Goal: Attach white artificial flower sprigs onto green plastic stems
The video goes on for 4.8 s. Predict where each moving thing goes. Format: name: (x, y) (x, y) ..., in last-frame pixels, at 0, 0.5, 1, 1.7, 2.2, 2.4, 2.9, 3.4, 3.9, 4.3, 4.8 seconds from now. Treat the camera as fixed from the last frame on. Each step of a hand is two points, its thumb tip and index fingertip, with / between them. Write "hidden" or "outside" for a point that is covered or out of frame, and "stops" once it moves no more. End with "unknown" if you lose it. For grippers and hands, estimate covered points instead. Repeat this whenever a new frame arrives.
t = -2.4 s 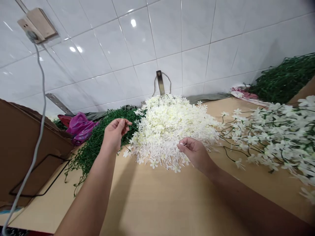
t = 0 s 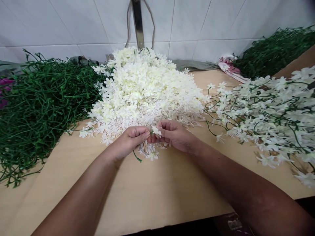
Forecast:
green plastic stem: (136, 155) (136, 155) (139, 155) (141, 151) (141, 150) (142, 149) (145, 150) (145, 151) (140, 156) (140, 158) (112, 148)
white artificial flower: (156, 131) (155, 133) (152, 133) (154, 129) (154, 129) (152, 128) (151, 129) (152, 129) (151, 129) (149, 133) (130, 151)
left hand: (155, 135)/(152, 144) (155, 137)/(151, 145) (156, 138)/(153, 144) (158, 130)/(153, 139) (155, 127)/(148, 138) (156, 127)/(147, 137) (156, 127)/(147, 137) (155, 127)/(149, 138) (156, 130)/(149, 140) (157, 135)/(148, 143) (123, 122)/(124, 132)
right hand: (157, 129)/(160, 134) (153, 131)/(159, 134) (152, 134)/(158, 135) (157, 128)/(159, 131) (154, 127)/(158, 131) (150, 129)/(157, 130) (149, 128)/(155, 131) (151, 127)/(157, 131) (152, 129)/(156, 131) (146, 135)/(155, 135) (155, 119)/(154, 118)

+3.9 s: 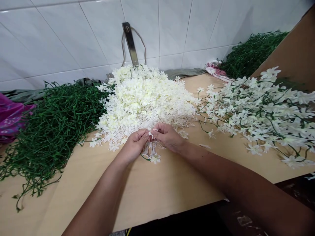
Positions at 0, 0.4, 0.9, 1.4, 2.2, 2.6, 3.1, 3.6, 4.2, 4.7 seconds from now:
green plastic stem: (143, 155) (143, 157) (120, 151) (127, 162) stops
white artificial flower: (150, 132) (149, 136) (134, 152) stops
white artificial flower: hidden hidden hidden hidden hidden hidden (125, 117) (142, 125) stops
left hand: (154, 133)/(149, 141) (155, 136)/(149, 144) (127, 128)/(128, 136) (129, 131)/(131, 132) (131, 119)/(130, 119) (126, 119)/(127, 119) (125, 115)/(124, 113) (142, 122)/(140, 119) stops
right hand: (150, 132)/(154, 133) (146, 138)/(154, 137) (152, 123)/(152, 123) (154, 118)/(153, 121) (151, 120)/(150, 122) (150, 122)/(152, 127) (150, 121)/(151, 125) (147, 123)/(148, 124) (147, 127)/(146, 130) (148, 126)/(147, 128)

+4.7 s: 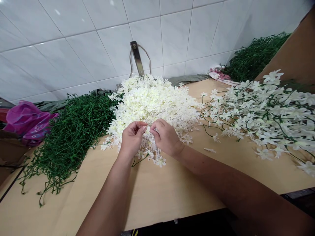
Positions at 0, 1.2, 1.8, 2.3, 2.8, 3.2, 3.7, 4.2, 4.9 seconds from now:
green plastic stem: (135, 163) (135, 163) (135, 163) (134, 162) (120, 158) (115, 159) (137, 159) stops
white artificial flower: (140, 154) (140, 154) (140, 154) (140, 155) (133, 157) (130, 159) (149, 158) stops
white artificial flower: (148, 130) (150, 128) (151, 130) (153, 132) (139, 148) (133, 166) (145, 140) (146, 138) (145, 144)
left hand: (148, 127)/(147, 125) (150, 128)/(147, 129) (144, 129)/(143, 132) (138, 150)/(134, 153) (125, 136)/(123, 138) (115, 135)/(115, 138) (146, 142)/(143, 146) (145, 140)/(143, 146) (148, 143)/(142, 147)
right hand: (153, 130)/(152, 132) (149, 129)/(151, 125) (150, 129)/(154, 129) (149, 130)/(153, 130) (139, 152)/(144, 150) (135, 165)/(139, 161) (146, 139)/(149, 140) (145, 140)/(150, 139) (144, 145)/(148, 144)

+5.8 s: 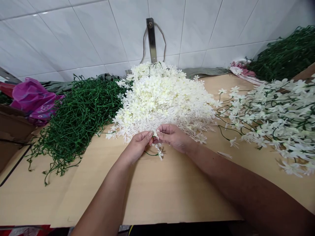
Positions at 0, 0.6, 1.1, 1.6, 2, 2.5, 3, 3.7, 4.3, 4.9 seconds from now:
green plastic stem: (148, 153) (151, 151) (152, 149) (149, 153) (150, 151) (148, 158) (150, 156) (159, 157) hidden hidden
white artificial flower: (160, 153) (161, 149) (162, 148) (162, 154) (161, 151) (160, 158) (161, 156) (172, 157) hidden hidden
left hand: (156, 133)/(150, 144) (156, 133)/(150, 143) (156, 135)/(150, 144) (156, 130)/(156, 141) (156, 132)/(155, 140) (155, 133)/(156, 140) (156, 135)/(155, 143) (156, 131)/(156, 135) (151, 130)/(153, 132) (141, 127)/(144, 129)
right hand: (156, 134)/(159, 136) (152, 137)/(158, 136) (150, 140)/(157, 138) (158, 131)/(162, 132) (156, 133)/(160, 132) (156, 131)/(161, 133) (155, 134)/(159, 136) (153, 131)/(160, 130) (265, 81)/(266, 72) (181, 127)/(180, 126)

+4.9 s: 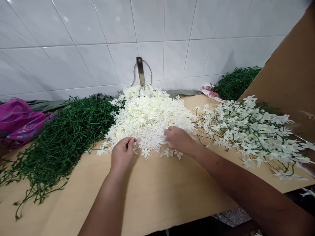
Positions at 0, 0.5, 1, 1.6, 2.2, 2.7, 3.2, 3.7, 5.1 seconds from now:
white artificial flower: (146, 153) (146, 153) (148, 153) (157, 148) (156, 148) (155, 148) (150, 148) (155, 145) (153, 146)
left hand: (134, 140)/(136, 142) (128, 142)/(129, 141) (146, 148)/(147, 148) (157, 144)/(157, 151) (155, 147)/(156, 149) (154, 146)/(153, 148) (150, 142)/(148, 145) (156, 143)/(153, 145) (155, 142)/(153, 142)
right hand: (168, 138)/(167, 138) (169, 131)/(170, 128) (165, 141)/(165, 137) (161, 147)/(162, 146) (156, 149)/(158, 149) (158, 147)/(160, 155) (153, 150)/(157, 157) (157, 146)/(161, 152) (162, 135)/(162, 147)

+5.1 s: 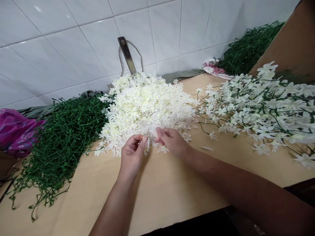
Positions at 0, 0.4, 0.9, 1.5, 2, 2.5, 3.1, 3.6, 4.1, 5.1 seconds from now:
white artificial flower: (148, 143) (148, 142) (143, 150) (147, 220) stops
white artificial flower: hidden hidden hidden (148, 146) (142, 144) (141, 145) (145, 144) (141, 147) (139, 141) (137, 142)
thin white plastic stamen: hidden hidden hidden (155, 143) (154, 145) (149, 148) hidden hidden hidden hidden
left hand: (148, 139)/(146, 139) (151, 140)/(147, 141) (120, 146)/(119, 145) (143, 149)/(146, 146) (140, 144)/(139, 144) (138, 144)/(137, 146) (146, 145)/(147, 144) (142, 142)/(138, 153) (141, 142)/(140, 142) (138, 142)/(138, 139)
right hand: (156, 129)/(158, 142) (149, 143)/(153, 151) (143, 157)/(145, 166) (152, 148)/(159, 150) (152, 147)/(158, 150) (149, 150)/(153, 154) (146, 149)/(149, 147) (145, 151)/(147, 147) (160, 133)/(158, 130) (142, 141)/(140, 142)

